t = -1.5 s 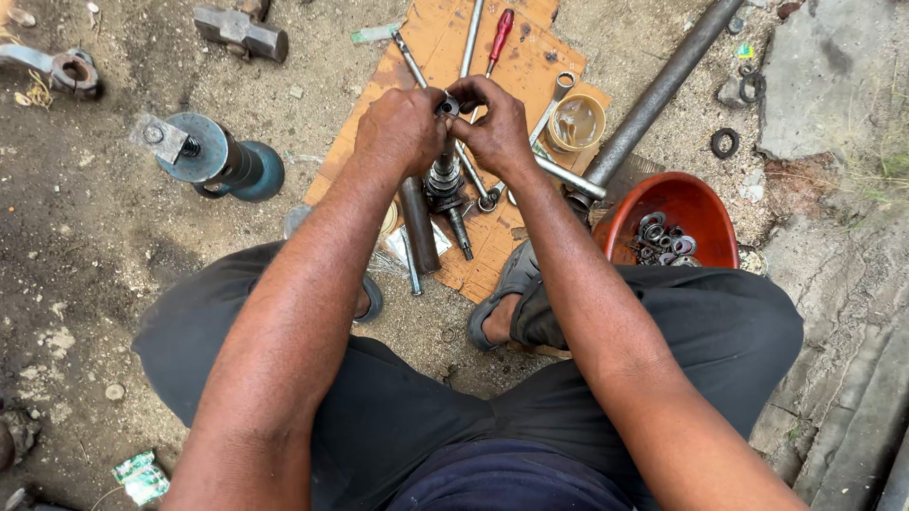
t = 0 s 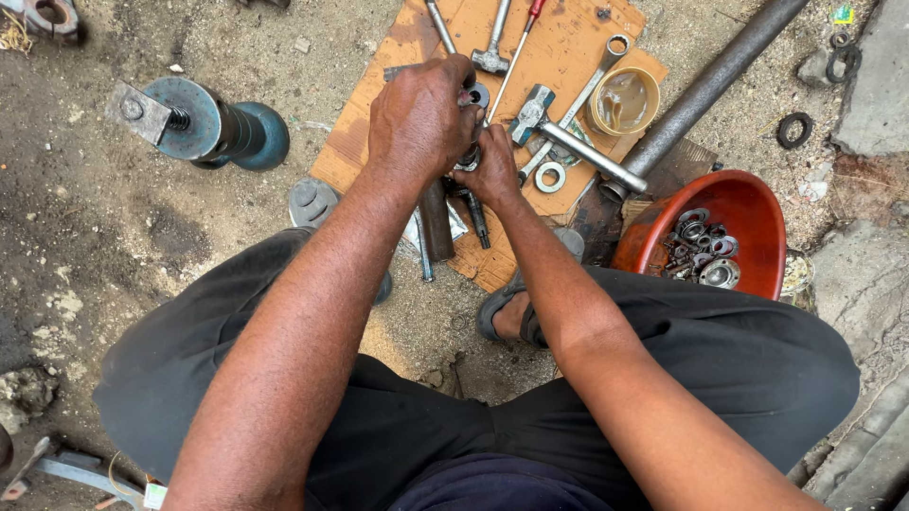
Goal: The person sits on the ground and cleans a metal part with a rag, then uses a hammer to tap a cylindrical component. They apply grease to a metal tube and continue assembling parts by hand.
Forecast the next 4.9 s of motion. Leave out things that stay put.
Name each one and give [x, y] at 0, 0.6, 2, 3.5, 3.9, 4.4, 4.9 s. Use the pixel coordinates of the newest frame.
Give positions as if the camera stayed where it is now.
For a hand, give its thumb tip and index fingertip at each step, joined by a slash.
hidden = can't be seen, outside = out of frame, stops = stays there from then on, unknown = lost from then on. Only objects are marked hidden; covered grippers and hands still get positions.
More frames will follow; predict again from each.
round steel bearing: [467, 156] [468, 156] [468, 155] [471, 156] [470, 155] [474, 145] [481, 129]
right hand: [447, 177]/[463, 136] [450, 173]/[462, 137] [453, 180]/[458, 141] [452, 176]/[459, 136] [452, 174]/[462, 139] [452, 160]/[472, 128] [464, 150]/[476, 99]

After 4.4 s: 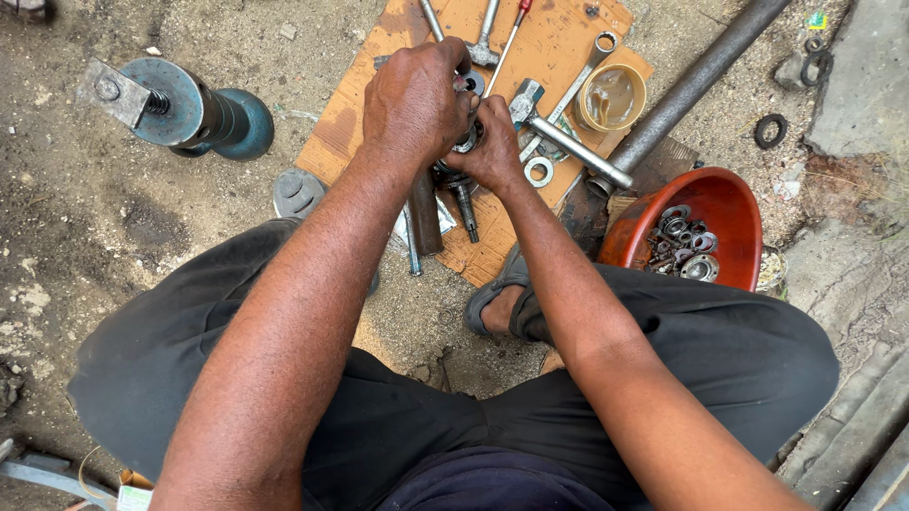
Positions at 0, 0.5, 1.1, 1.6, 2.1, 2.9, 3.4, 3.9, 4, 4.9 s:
round steel bearing: [464, 138] [472, 121] [472, 116] [452, 152] stops
left hand: [469, 101]/[460, 70] [473, 97]/[465, 66] [474, 93]/[464, 64] [466, 86]/[465, 54] [448, 92]/[453, 52] [439, 80]/[436, 54] [455, 93]/[444, 49] [452, 82]/[439, 49] [442, 86]/[428, 44] outside
right hand: [442, 153]/[462, 121] [454, 143]/[466, 92] [457, 143]/[469, 74] [586, 96]/[600, 25] [640, 138]/[660, 70] [636, 111]/[665, 39] [626, 121]/[648, 55] [458, 43]/[455, 15] [447, 61]/[445, 46] [450, 56]/[447, 28]

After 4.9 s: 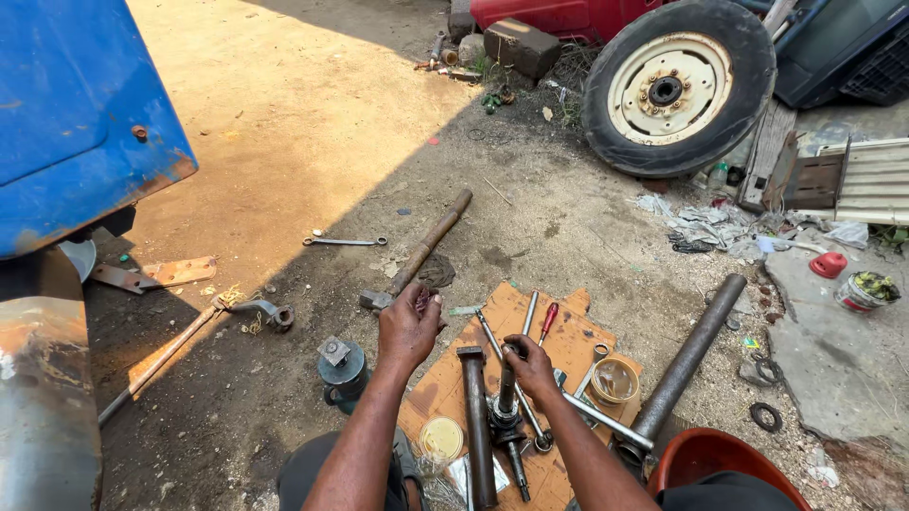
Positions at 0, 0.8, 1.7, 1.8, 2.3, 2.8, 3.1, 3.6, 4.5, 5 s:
steel pipe with flat end plate: [477, 423] [477, 423] [477, 423] [477, 423] [477, 423] [477, 423] [478, 404] [437, 333] [458, 288] [505, 353]
small dark red rag: [423, 301] [419, 296] [397, 291] [393, 295] [420, 338] hidden hidden hidden hidden hidden
steel steering spindle: [506, 407] [507, 406] [505, 408] [505, 408] [505, 409] [505, 437] stops
left hand: [437, 299]/[426, 294] [432, 301]/[423, 288] [420, 274]/[410, 289] [410, 273]/[403, 286] [415, 312]/[412, 298] [482, 402]/[453, 393] [493, 406]/[462, 401] [420, 336]/[404, 333] [432, 309]/[409, 296] [508, 384]/[497, 370]
right hand: [503, 349]/[502, 337] [503, 346]/[503, 337] [500, 344]/[501, 333] [500, 344]/[500, 333] [499, 344]/[500, 335] [528, 346]/[512, 347] [533, 352]/[517, 350] [515, 339]/[493, 338] [508, 328]/[477, 332] [578, 325]/[555, 326]

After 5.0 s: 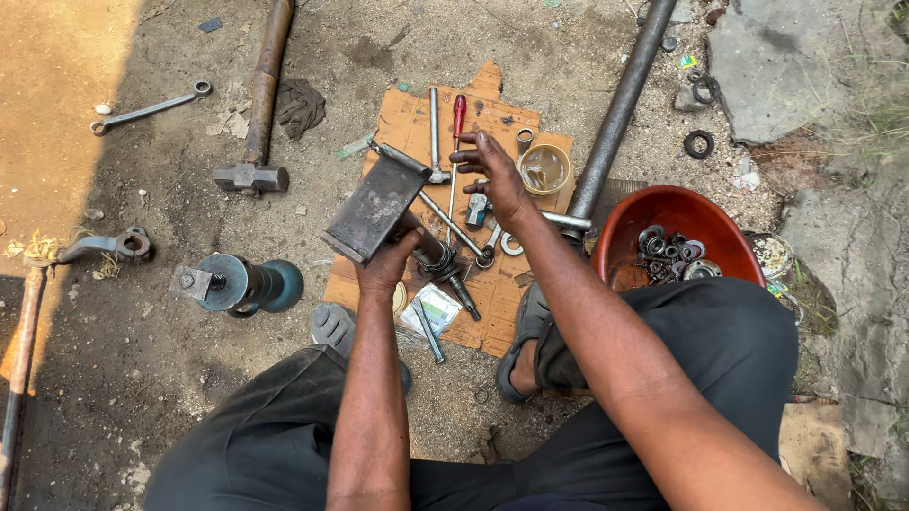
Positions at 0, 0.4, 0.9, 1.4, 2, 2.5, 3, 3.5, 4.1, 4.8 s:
steel pipe with flat end plate: [389, 216] [389, 204] [387, 205] [399, 185] [403, 199] [397, 205] [413, 205] [409, 204] [409, 205] [418, 190]
left hand: [422, 229]/[405, 216] [427, 213]/[407, 197] [424, 216]/[394, 184] [437, 191]/[414, 173] [437, 217]/[417, 176] [435, 218]/[415, 193] [446, 229]/[423, 196] [441, 229]/[419, 199] [445, 230]/[423, 201] [448, 228]/[423, 194]
right hand: [478, 130]/[455, 136] [510, 125]/[505, 118] [538, 216]/[536, 181] [532, 235]/[533, 193] [475, 289]/[470, 253] [438, 274]/[438, 219] [408, 237]/[411, 211] [413, 240]/[413, 215] [412, 245]/[403, 206] [425, 239]/[413, 200]

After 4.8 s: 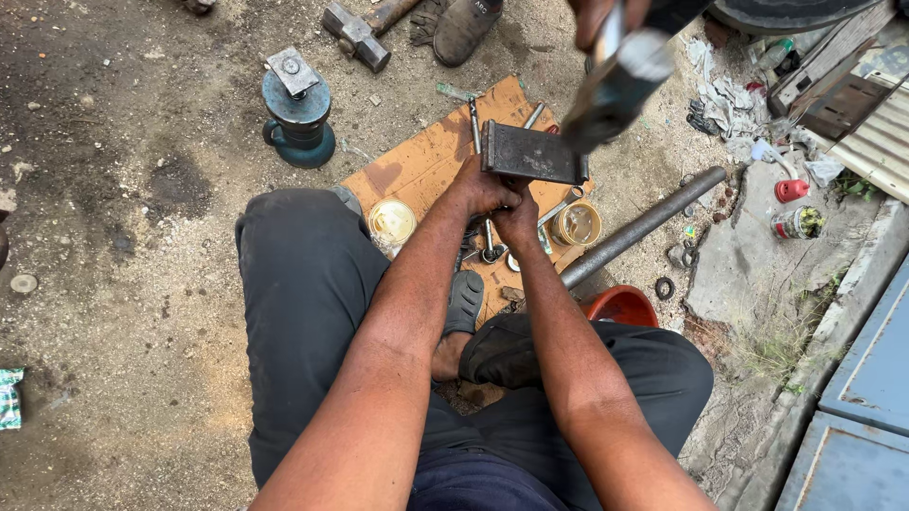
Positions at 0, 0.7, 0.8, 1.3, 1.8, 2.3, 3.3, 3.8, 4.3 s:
steel pipe with flat end plate: [527, 160] [524, 159] [527, 161] [527, 160] [523, 158] [520, 159] [508, 144] [513, 150] [515, 150]
left hand: [527, 206]/[521, 167] [524, 205]/[520, 162] [525, 206]/[521, 167] [522, 205]/[520, 167] [527, 207]/[521, 160] [517, 210]/[517, 170] [515, 195]/[505, 144] [514, 199]/[509, 159] [513, 201]/[506, 157]

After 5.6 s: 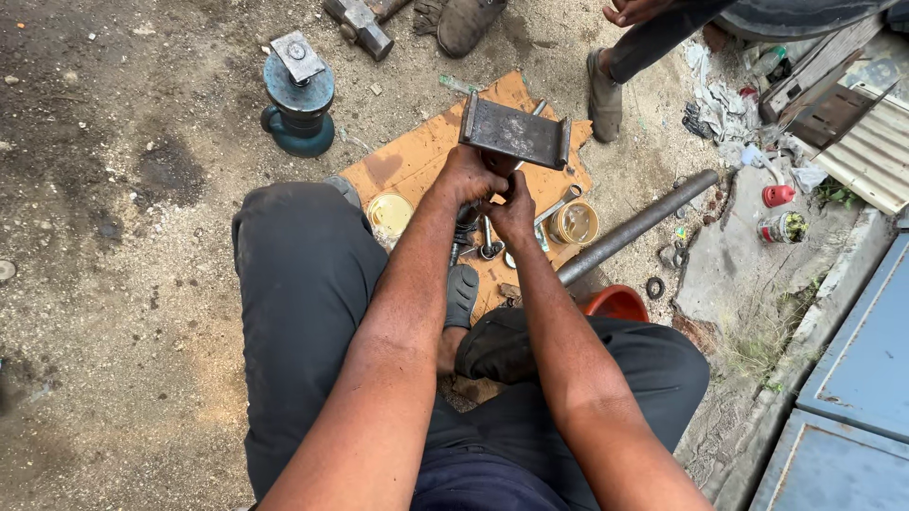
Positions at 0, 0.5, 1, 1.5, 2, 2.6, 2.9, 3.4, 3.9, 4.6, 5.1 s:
steel pipe with flat end plate: [511, 142] [496, 149] [481, 143] [472, 139] [483, 124] [495, 86] outside outside [234, 8] outside [282, 12]
small dark red rag: hidden hidden hidden [448, 191] [451, 176] [472, 151] [498, 89] outside [321, 6] [341, 1] outside
left hand: [512, 190]/[503, 155] [511, 183]/[499, 139] [497, 180]/[496, 143] [488, 176]/[484, 150] [490, 164]/[489, 129] [511, 134]/[493, 77] [556, 45]/outside outside outside outside outside
right hand: [473, 202]/[496, 168] [553, 210]/[567, 197] [849, 300]/[804, 233] [755, 287]/[723, 247] [684, 258]/[677, 232] [600, 250]/[622, 221] [555, 252]/[586, 219] [566, 247]/[593, 200] [551, 309]/[629, 199] [534, 278]/[597, 166] [530, 271]/[588, 159]

